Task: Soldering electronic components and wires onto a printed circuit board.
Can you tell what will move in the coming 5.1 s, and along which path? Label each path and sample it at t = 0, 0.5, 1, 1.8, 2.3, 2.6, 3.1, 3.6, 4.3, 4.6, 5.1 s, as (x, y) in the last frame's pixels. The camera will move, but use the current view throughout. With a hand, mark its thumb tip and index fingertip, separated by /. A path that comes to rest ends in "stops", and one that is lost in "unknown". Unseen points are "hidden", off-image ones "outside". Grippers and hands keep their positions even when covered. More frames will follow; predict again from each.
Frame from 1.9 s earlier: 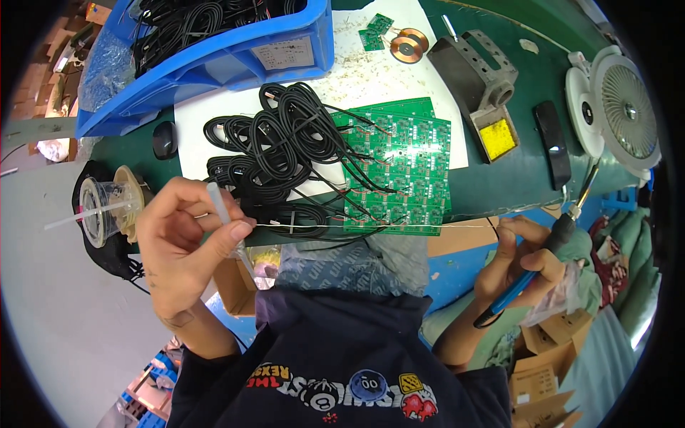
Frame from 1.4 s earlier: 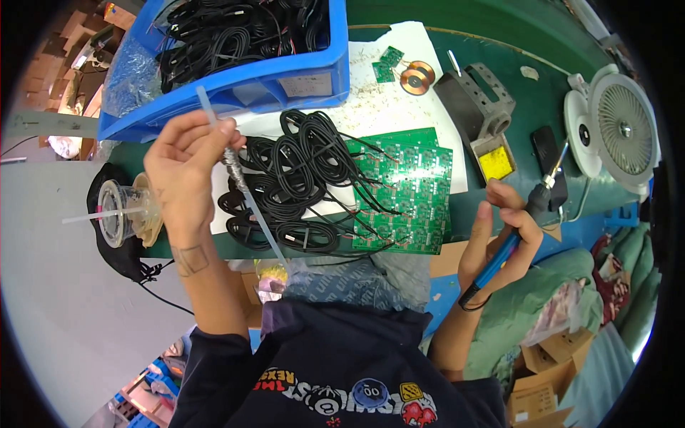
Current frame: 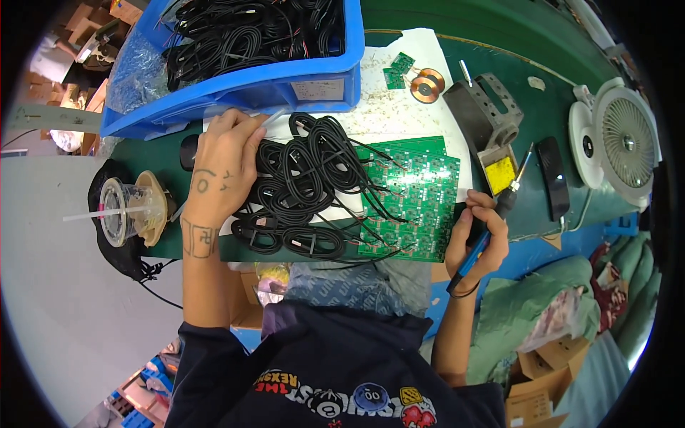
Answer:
blue-handled soldering iron: (496, 217) (494, 217) (494, 216) (494, 216) (493, 215) (487, 216) (463, 191) (455, 190) (451, 183) (450, 181) (456, 182)
coiled black USB cable: hidden hidden hidden hidden hidden hidden hidden (228, 32) (142, 170) (321, 277) (348, 284)
left hand: (261, 134)/(264, 123) (243, 140)/(243, 129) (247, 135)/(247, 124) (259, 126)/(255, 113) (252, 135)/(250, 121) (244, 160)/(242, 147) (368, 256)/(375, 252) (235, 38)/(230, 29) (114, 151)/(118, 130) (313, 257)/(324, 244) (372, 274)/(383, 269)
right hand: (466, 212)/(474, 209) (466, 213)/(473, 210) (466, 213)/(472, 209) (464, 213)/(471, 208) (465, 212)/(471, 207) (461, 213)/(470, 196) (445, 188)/(453, 162) (444, 197)/(447, 168) (437, 186)/(441, 157) (437, 187)/(442, 157) (442, 186)/(450, 156)

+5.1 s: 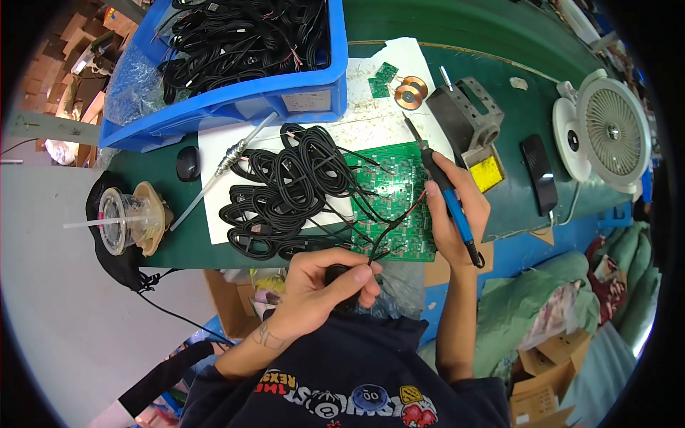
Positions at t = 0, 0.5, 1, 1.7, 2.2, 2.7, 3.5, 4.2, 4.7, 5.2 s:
blue-handled soldering iron: (442, 184) (473, 217) (455, 242) (458, 251) (458, 252) (453, 251) (454, 262) (463, 243) (456, 259) (441, 262)
coiled black USB cable: (341, 285) (335, 285) (359, 285) (378, 273) (376, 272) (372, 280) (374, 283) (405, 241) (386, 264) (386, 265)
left hand: (364, 275)/(374, 270) (363, 275)/(370, 271) (391, 276)/(396, 266) (404, 270)/(405, 260) (401, 271)/(401, 254) (404, 270)/(402, 256) (405, 275)/(401, 268) (412, 233)/(420, 228) (395, 202)/(399, 195) (393, 201)/(398, 197)
right hand: (429, 188)/(435, 159) (441, 227)/(455, 195) (419, 255)/(442, 243) (414, 266)/(443, 257) (410, 271)/(442, 262) (410, 267)/(438, 256) (415, 274)/(441, 271) (430, 258)/(451, 244) (440, 272)/(452, 252) (430, 270)/(439, 250)

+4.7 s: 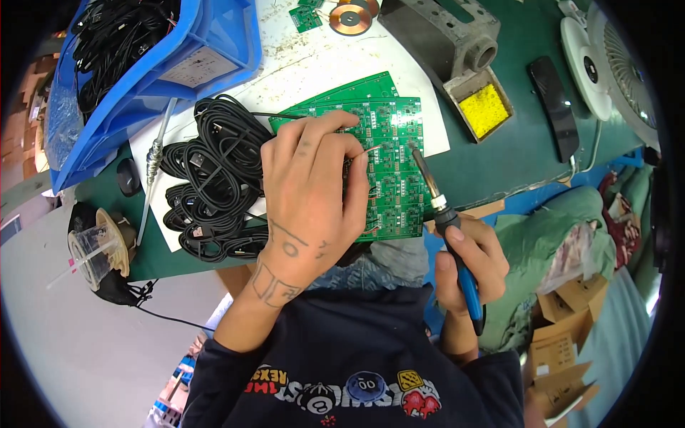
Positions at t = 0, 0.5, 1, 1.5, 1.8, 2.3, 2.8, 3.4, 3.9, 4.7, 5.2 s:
blue-handled soldering iron: (451, 233) (430, 239) (424, 238) (440, 240) (442, 240) (442, 240) (433, 240) (430, 239) (438, 241) stops
right hand: (431, 250)/(444, 226) (417, 248)/(426, 224) (411, 251)/(413, 229) (420, 252)/(427, 231) (426, 254)/(437, 228) (427, 253)/(437, 227) (417, 253)/(423, 228) (415, 252)/(419, 229) (425, 254)/(432, 230) (427, 253)/(436, 227) (428, 252)/(439, 224)

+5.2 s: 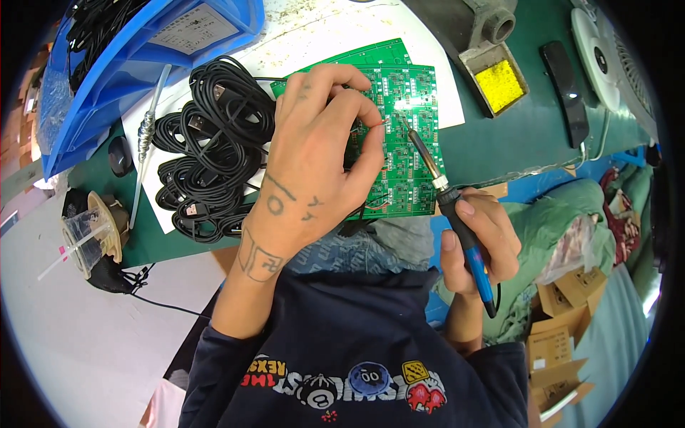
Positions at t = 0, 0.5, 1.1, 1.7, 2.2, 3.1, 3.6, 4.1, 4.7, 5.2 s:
blue-handled soldering iron: (455, 217) (455, 218) (446, 219) (457, 220) (463, 218) (460, 222) (445, 223) (442, 224) (471, 217) (453, 149)
left hand: (367, 136)/(369, 127) (364, 135)/(369, 131) (364, 131)/(366, 130) (365, 131)/(366, 129) (367, 145)/(373, 136) (366, 149)/(370, 142) (369, 142)/(367, 137) (370, 142)/(365, 142) (367, 141)/(364, 141) (340, 291)/(339, 263)
right hand: (440, 233)/(453, 202) (440, 234)/(453, 204) (429, 235)/(436, 207) (446, 240)/(455, 209) (450, 241)/(461, 207) (448, 246)/(457, 210) (432, 241)/(439, 211) (427, 242)/(431, 211) (451, 232)/(473, 200) (428, 152)/(436, 120)

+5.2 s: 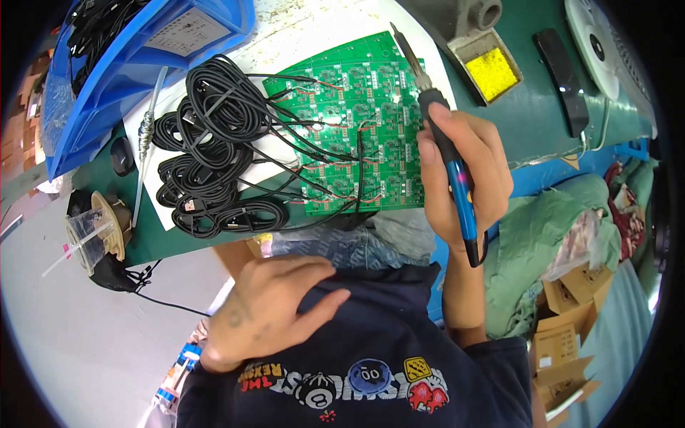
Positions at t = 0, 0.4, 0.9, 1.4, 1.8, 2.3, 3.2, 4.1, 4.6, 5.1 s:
blue-handled soldering iron: (443, 137) (443, 134) (439, 123) (420, 88) (426, 91) (469, 101) (513, 147) (513, 181) (511, 201) (536, 174)
coiled black USB cable: (351, 221) (371, 269) (183, 188) (197, 146) stops
coiled black USB cable: hidden hidden hidden hidden outside hidden (344, 226) (333, 199) (335, 200) (338, 206)
left hand: (336, 285)/(335, 256) (368, 277)/(364, 257) (179, 172)/(160, 147) outside outside unknown
right hand: (419, 142)/(424, 108) (421, 145)/(427, 113) (417, 127)/(423, 89) (404, 96)/(405, 57) (406, 103)/(405, 63) (446, 97)/(456, 61) (423, 185)/(491, 159) unknown

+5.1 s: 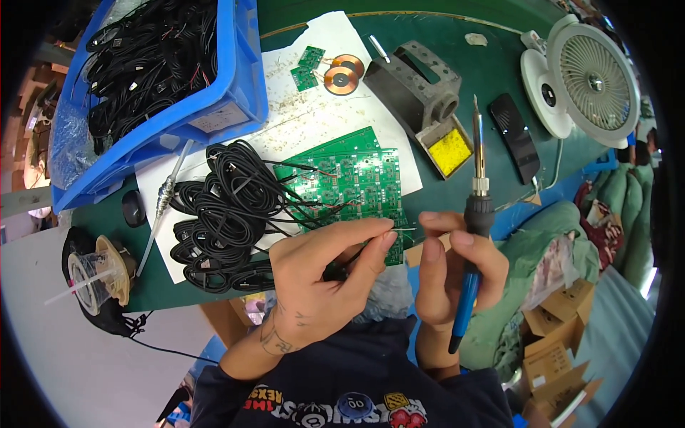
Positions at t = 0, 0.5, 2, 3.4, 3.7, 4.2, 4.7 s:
blue-handled soldering iron: (477, 233) (458, 234) (422, 243) (425, 238) (424, 238) (410, 241) (433, 237)
coiled black USB cable: (338, 269) (336, 269) (340, 200) stops
left hand: (380, 242)/(385, 226) (384, 247)/(385, 230) (346, 186)/(346, 178) (341, 184)/(345, 173) stops
right hand: (416, 244)/(450, 239) (400, 247)/(428, 247) (407, 251)/(417, 226) (409, 255)/(414, 232) (409, 255)/(412, 231) (398, 256)/(396, 236) (405, 253)/(407, 232)

